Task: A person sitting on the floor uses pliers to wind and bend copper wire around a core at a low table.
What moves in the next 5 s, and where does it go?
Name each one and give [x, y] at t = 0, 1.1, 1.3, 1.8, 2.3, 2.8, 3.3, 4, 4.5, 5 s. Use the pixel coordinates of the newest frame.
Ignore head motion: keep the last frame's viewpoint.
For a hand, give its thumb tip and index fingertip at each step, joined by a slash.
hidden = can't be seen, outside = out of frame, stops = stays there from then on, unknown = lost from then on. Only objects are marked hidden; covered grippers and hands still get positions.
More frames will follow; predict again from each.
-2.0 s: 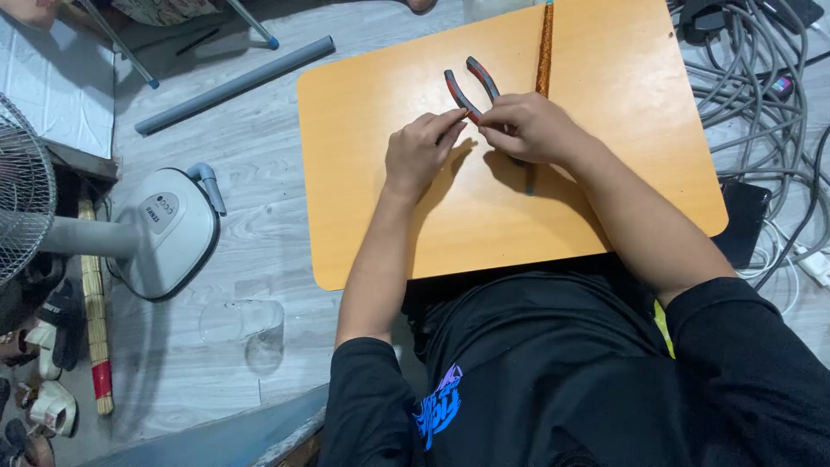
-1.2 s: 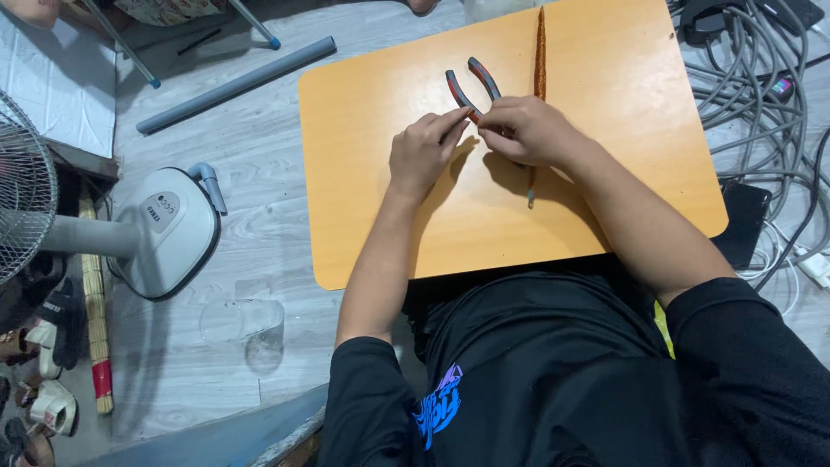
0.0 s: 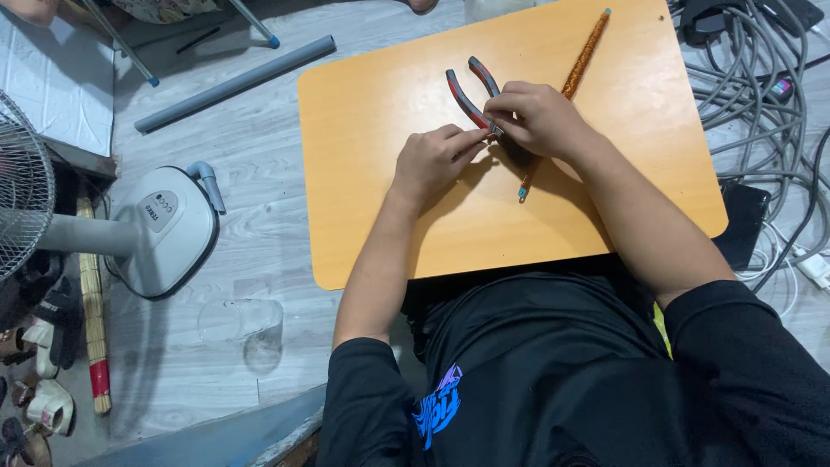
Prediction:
small winding tool with copper coil tip: [485, 135] [460, 121] [461, 126] [468, 141] [462, 135] [466, 136] [465, 139] [460, 124] [468, 140] [464, 124]
rod wound with copper wire: [568, 93] [584, 107] [581, 111] [542, 86] [539, 90] [531, 83] [536, 82] [543, 83] [541, 78] [514, 82]
left hand: [482, 143]/[485, 132] [471, 124]/[474, 108] [465, 131]/[465, 121] [475, 145]/[474, 134] [468, 136]/[466, 128] [472, 140]/[471, 131] [472, 142]/[470, 131] [463, 127]/[467, 115] [475, 143]/[478, 128] [463, 129]/[466, 119]
right hand: [494, 117]/[485, 112] [486, 133]/[476, 131] [484, 137]/[475, 138] [488, 124]/[481, 125] [488, 132]/[482, 131] [488, 129]/[480, 125] [489, 133]/[486, 130] [485, 138]/[480, 139] [490, 129]/[481, 127] [484, 136]/[479, 134]

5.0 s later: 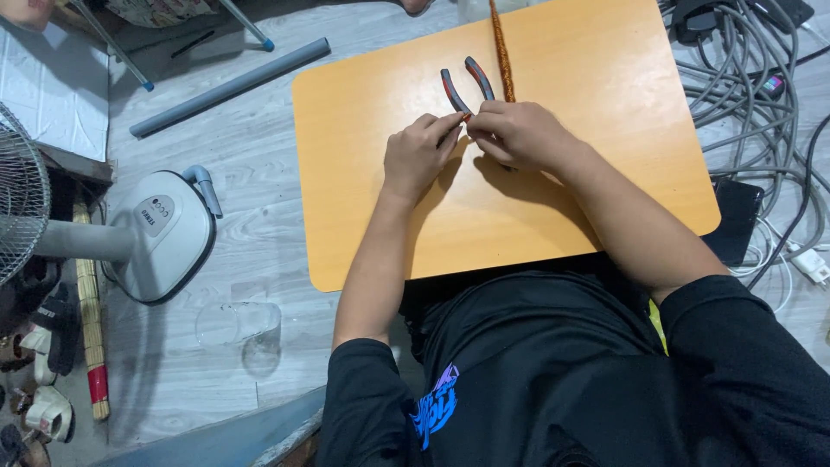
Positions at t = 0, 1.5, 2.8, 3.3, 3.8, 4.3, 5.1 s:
small winding tool with copper coil tip: [458, 123] [456, 127] [451, 124] [475, 148] [458, 126] [455, 124] [455, 134]
rod wound with copper wire: [507, 80] [520, 82] [537, 79] [543, 69] [547, 81] [545, 79] [521, 89]
left hand: [457, 128]/[460, 118] [456, 133]/[459, 125] [461, 126]/[461, 115] [477, 149]/[480, 141] [461, 133]/[463, 123] [465, 127]/[462, 116] [460, 140]/[457, 126]
right hand: [478, 135]/[473, 133] [475, 143]/[471, 141] [483, 136]/[477, 143] [495, 125]/[481, 122] [481, 136]/[482, 139] stops

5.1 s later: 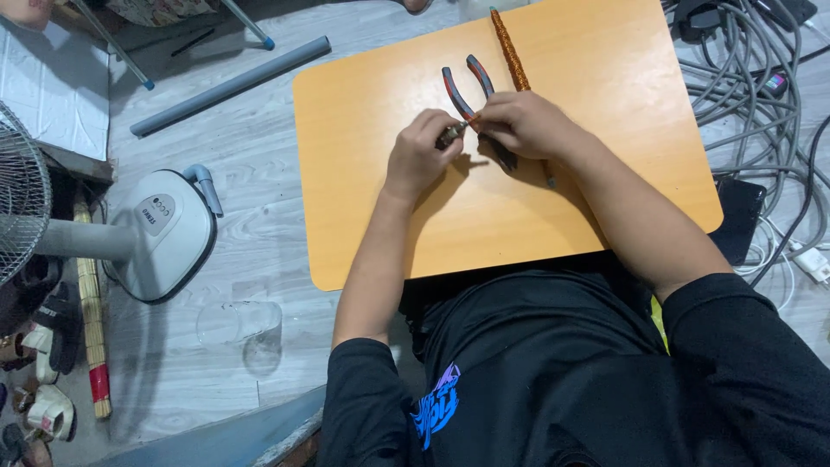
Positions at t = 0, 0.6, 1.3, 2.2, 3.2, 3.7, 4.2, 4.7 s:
small winding tool with copper coil tip: [455, 131] [468, 143] [464, 146] [461, 146] [447, 132] [460, 147] [452, 137] [457, 139]
rod wound with copper wire: [521, 86] [527, 82] [526, 86] [522, 89] [518, 96] [559, 180] [548, 178] [547, 180]
left hand: [460, 137]/[457, 124] [469, 149]/[463, 138] [467, 150]/[462, 139] [467, 151]/[461, 140] [453, 140]/[452, 130] [463, 153]/[461, 145] [457, 144]/[453, 135] [465, 143]/[460, 134]

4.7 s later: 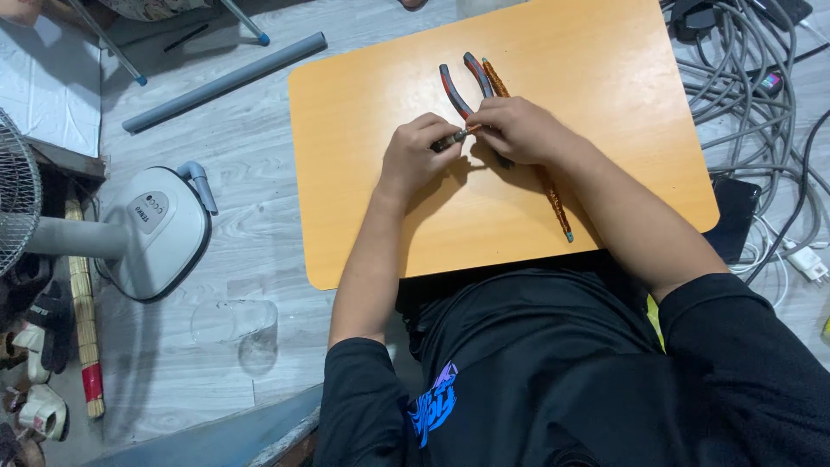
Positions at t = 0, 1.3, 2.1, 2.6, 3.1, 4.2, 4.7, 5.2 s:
small winding tool with copper coil tip: [455, 137] [444, 131] [434, 116] [423, 110] [428, 112] [428, 112] [427, 114] [427, 124]
rod wound with copper wire: [545, 179] [553, 183] [551, 179] [534, 158] stops
left hand: [464, 142]/[459, 133] [447, 137]/[444, 130] [447, 119]/[445, 106] [428, 111]/[427, 102] [433, 115]/[434, 104] [433, 116]/[434, 105] [431, 117]/[432, 105] [434, 126]/[437, 111]
right hand: [478, 133]/[468, 129] [474, 138]/[465, 135] [474, 136]/[470, 133] [745, 186]/[779, 167] [696, 222]/[727, 206] [686, 228]/[758, 209] [684, 232]/[755, 207] [739, 225]/[769, 211]

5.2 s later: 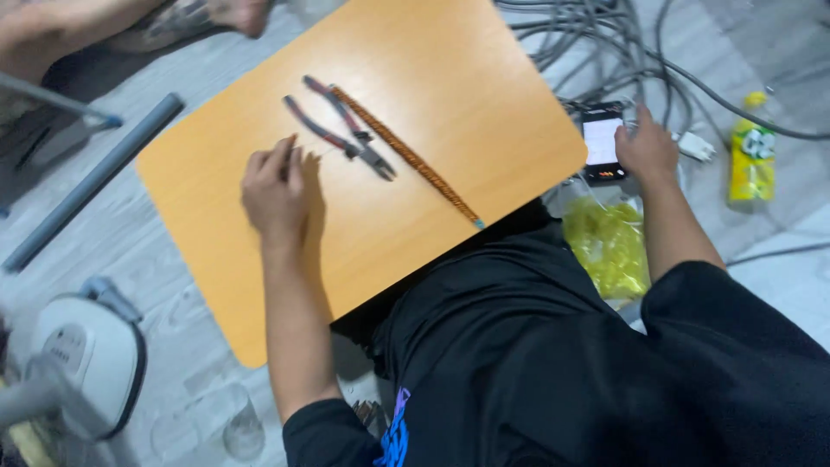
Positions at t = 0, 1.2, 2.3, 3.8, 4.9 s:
small winding tool with copper coil tip: [288, 154] [266, 151] [269, 152] [294, 142] [319, 108]
black smartphone: [602, 143] [602, 125] [594, 133] [609, 155] hidden
left hand: [295, 154]/[292, 138] [275, 146]/[269, 135] [278, 146]/[271, 134] [313, 147]/[302, 130] [329, 107]/[326, 92]
right hand: [621, 129]/[641, 106] [614, 117]/[611, 83] [600, 119]/[589, 127] [620, 137]/[637, 133] unknown

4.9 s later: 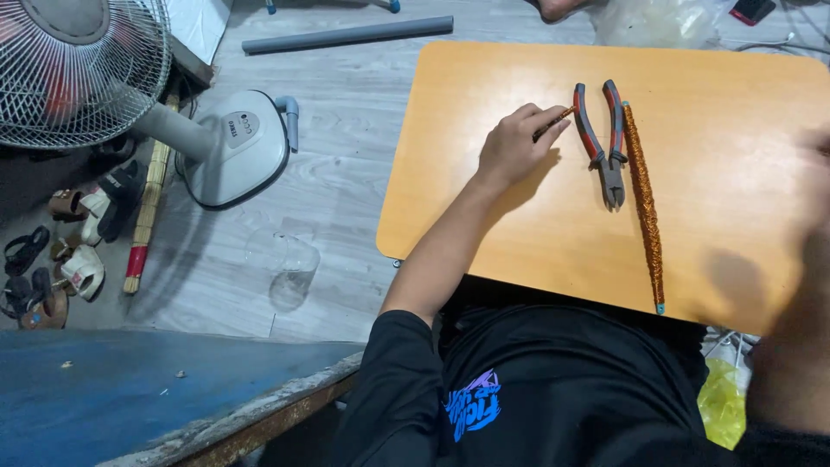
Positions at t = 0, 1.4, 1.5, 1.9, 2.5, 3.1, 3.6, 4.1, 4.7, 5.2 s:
small winding tool with copper coil tip: [554, 121] [506, 140] [498, 130] [529, 166] [501, 133] [527, 159] [521, 158] [509, 140] [519, 158] [520, 137]
rod wound with copper wire: [645, 205] [614, 211] [610, 207] [618, 226] [612, 223] [623, 221] [615, 217] [591, 121] [588, 118] [593, 124]
left hand: [564, 124]/[567, 112] [516, 148]/[513, 135] [506, 136]/[501, 129] [526, 173]/[526, 166] [509, 146]/[502, 130] [532, 171]/[537, 152] [520, 167]/[521, 153] [514, 152]/[514, 138] [515, 166]/[522, 148] [517, 148]/[534, 128]

